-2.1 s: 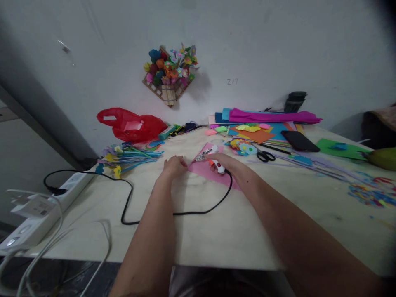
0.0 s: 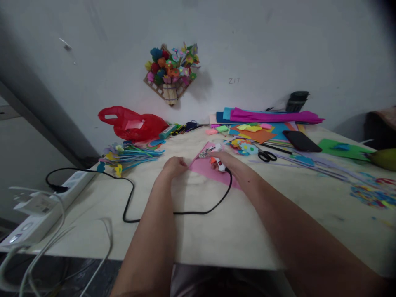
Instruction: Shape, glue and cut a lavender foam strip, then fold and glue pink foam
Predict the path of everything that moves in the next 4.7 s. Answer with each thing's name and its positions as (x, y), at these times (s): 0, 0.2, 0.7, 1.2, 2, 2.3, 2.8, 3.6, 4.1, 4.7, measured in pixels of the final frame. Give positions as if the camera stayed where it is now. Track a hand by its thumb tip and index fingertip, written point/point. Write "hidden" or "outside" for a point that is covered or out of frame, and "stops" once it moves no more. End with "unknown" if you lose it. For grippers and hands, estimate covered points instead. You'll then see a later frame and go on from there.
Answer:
left hand: (185, 169)/(185, 169) (186, 169)/(185, 169) (185, 169)/(185, 169) (186, 169)/(185, 169) (186, 169)/(185, 169) (185, 170)/(185, 169) (186, 170)/(186, 170) (184, 171)/(186, 170) (184, 162)/(183, 162) (191, 161)/(188, 157)

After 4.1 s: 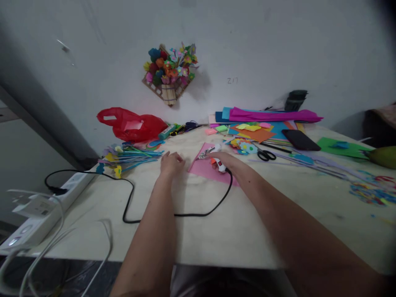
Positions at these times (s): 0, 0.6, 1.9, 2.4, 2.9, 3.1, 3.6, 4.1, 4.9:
left hand: (183, 162)/(182, 162) (191, 161)/(187, 157) (191, 162)/(187, 156) unknown

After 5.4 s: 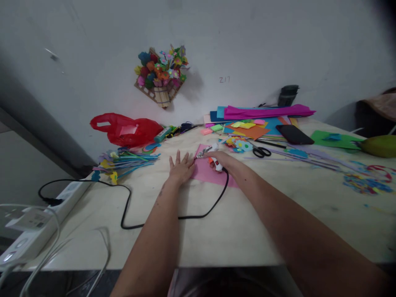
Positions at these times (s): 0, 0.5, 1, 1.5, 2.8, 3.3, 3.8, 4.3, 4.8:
left hand: (195, 164)/(195, 158) (198, 163)/(196, 156) (189, 164)/(185, 166) (193, 171)/(189, 173) (191, 166)/(190, 161) unknown

